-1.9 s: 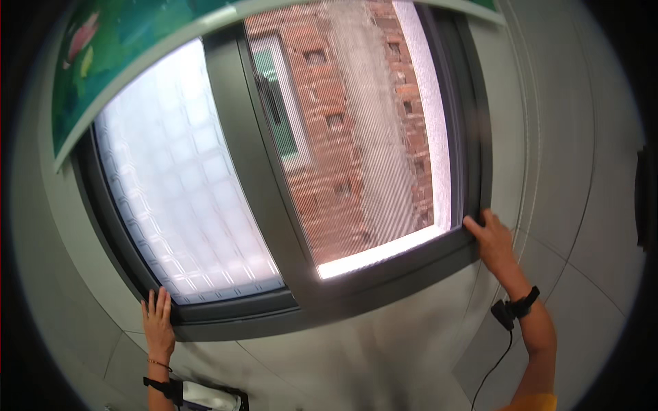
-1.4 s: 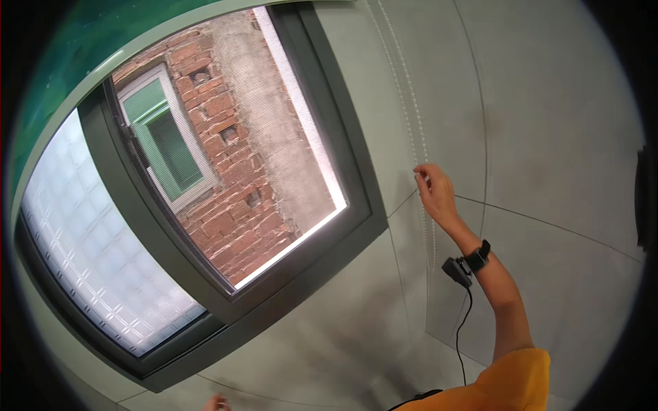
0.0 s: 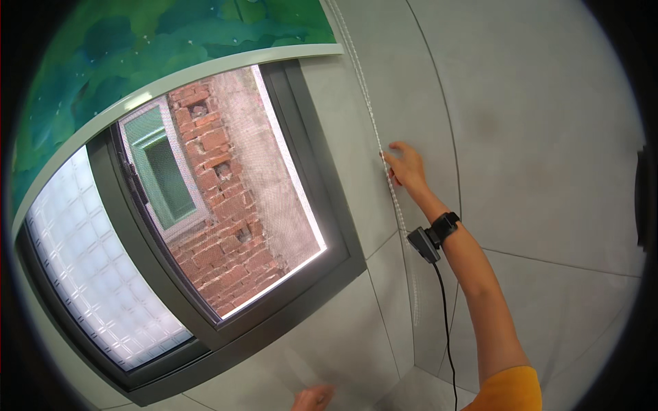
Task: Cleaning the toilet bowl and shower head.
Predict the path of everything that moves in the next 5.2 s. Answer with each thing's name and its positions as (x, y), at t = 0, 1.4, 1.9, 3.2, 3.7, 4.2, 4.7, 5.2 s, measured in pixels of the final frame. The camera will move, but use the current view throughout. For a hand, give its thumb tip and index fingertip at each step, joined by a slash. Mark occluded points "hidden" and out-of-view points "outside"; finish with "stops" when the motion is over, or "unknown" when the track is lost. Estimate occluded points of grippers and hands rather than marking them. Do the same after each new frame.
white beaded pull cord: (382, 154) (381, 179) (364, 220) (333, 169) (414, 155) (363, 178) (374, 174) (390, 310)
left hand: (331, 394)/(331, 388) (391, 258)/(400, 264) (342, 263)/(345, 237) (333, 171)/(353, 173) (407, 344)/(414, 334) (364, 190)/(382, 193) (386, 330)/(389, 323) outside
right hand: (385, 150)/(389, 146) (400, 202)/(383, 196) (371, 289)/(364, 289) (374, 350)/(369, 345) (414, 170)/(392, 174) (382, 344)/(378, 340) (394, 342)/(392, 331) outside/(331, 408)

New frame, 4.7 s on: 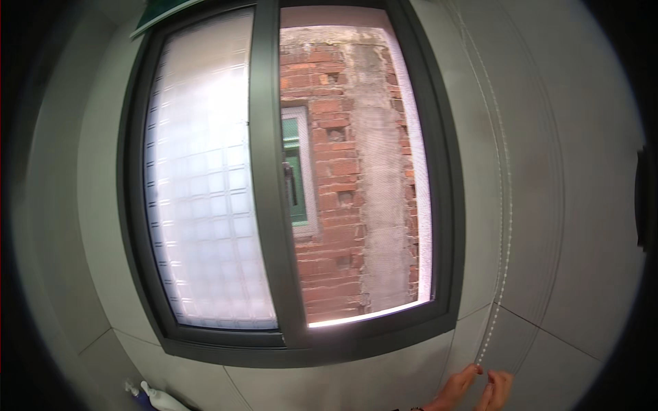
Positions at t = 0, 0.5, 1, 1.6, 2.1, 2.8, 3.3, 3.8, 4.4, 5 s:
white beaded pull cord: (508, 211) (491, 354) (491, 354) hidden hidden hidden hidden hidden hidden hidden
left hand: (475, 378)/(479, 372) outside unknown
right hand: (487, 387)/(489, 374) outside outside unknown

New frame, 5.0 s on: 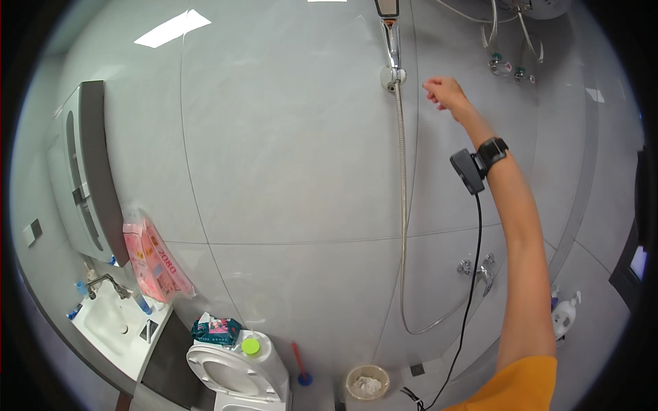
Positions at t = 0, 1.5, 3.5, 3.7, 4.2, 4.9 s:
chrome handheld shower head: (391, 31) outside (391, 405) (395, 403) (412, 401) (414, 401)
right hand: (421, 83)/(421, 86) (351, 404)/(348, 394) outside outside (420, 402)/(420, 396) (419, 391)/(420, 385)

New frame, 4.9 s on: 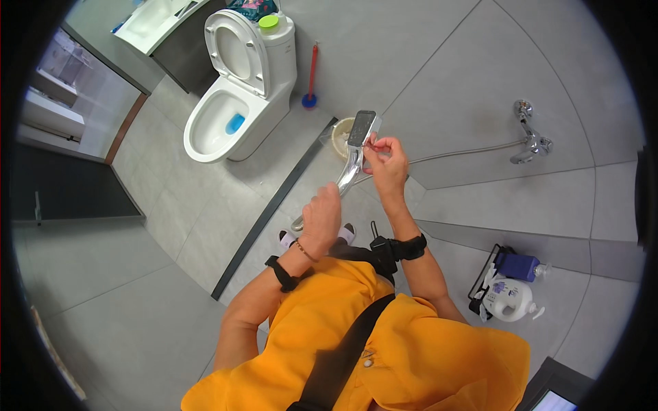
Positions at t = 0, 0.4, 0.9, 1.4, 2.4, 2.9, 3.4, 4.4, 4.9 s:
chrome handheld shower head: (356, 154) (359, 165) (361, 167) (360, 168) (358, 165) (356, 167) (339, 166) (328, 170) (337, 172)
right hand: (368, 144)/(375, 140) (373, 153)/(374, 153) (373, 160)/(372, 158) (373, 159)/(368, 157) (368, 158)/(367, 150) (367, 166)/(366, 159) (371, 175)/(366, 175) (340, 175)/(340, 174) (358, 179)/(356, 180)

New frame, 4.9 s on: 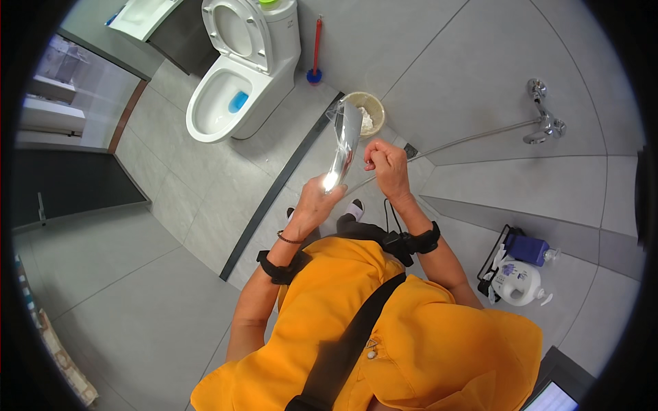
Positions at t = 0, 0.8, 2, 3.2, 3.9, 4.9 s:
chrome handheld shower head: (345, 146) (343, 147) (340, 148) (335, 158) (349, 166) (361, 155)
left hand: (344, 185)/(332, 188) (341, 187)/(331, 188) (335, 196)/(325, 195) (334, 200)/(322, 198) (337, 207)/(325, 208) (318, 193)/(322, 177)
right hand: (368, 154)/(365, 154) (375, 145)/(374, 126) (390, 134)/(392, 120) (349, 158)/(347, 159) (386, 134)/(390, 139) (351, 194)/(344, 176)

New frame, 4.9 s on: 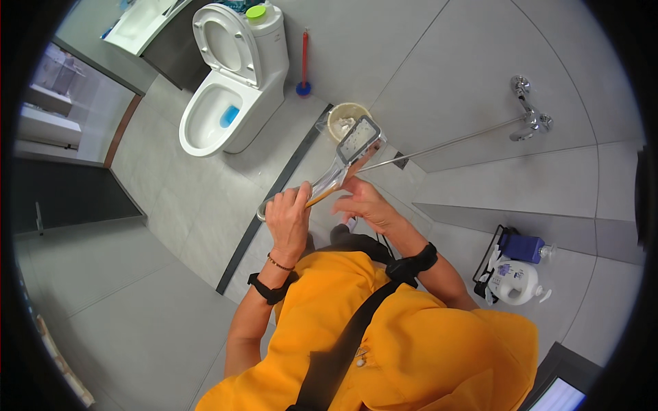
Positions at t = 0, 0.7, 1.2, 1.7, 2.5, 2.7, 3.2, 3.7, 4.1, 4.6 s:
chrome handheld shower head: (344, 162) (337, 175) (327, 167) (320, 170) (328, 171) (329, 171) (333, 167) (336, 163) (336, 166) (338, 169)
left hand: (305, 201)/(307, 185) (312, 196)/(305, 187) (322, 209)/(310, 208) (318, 209)/(306, 205) (324, 211)/(311, 209) (325, 212)/(312, 210) (327, 209)/(315, 205) (331, 207)/(318, 203) (326, 209)/(314, 204) (328, 214)/(317, 208)
right hand: (335, 200)/(329, 183) (321, 200)/(321, 187) (339, 176)/(341, 167) (329, 175)/(327, 173) (337, 180)/(333, 178) (344, 157)/(343, 156) (340, 173)/(343, 170) (339, 185)/(337, 176) (341, 177)/(333, 177) (350, 176)/(348, 163)

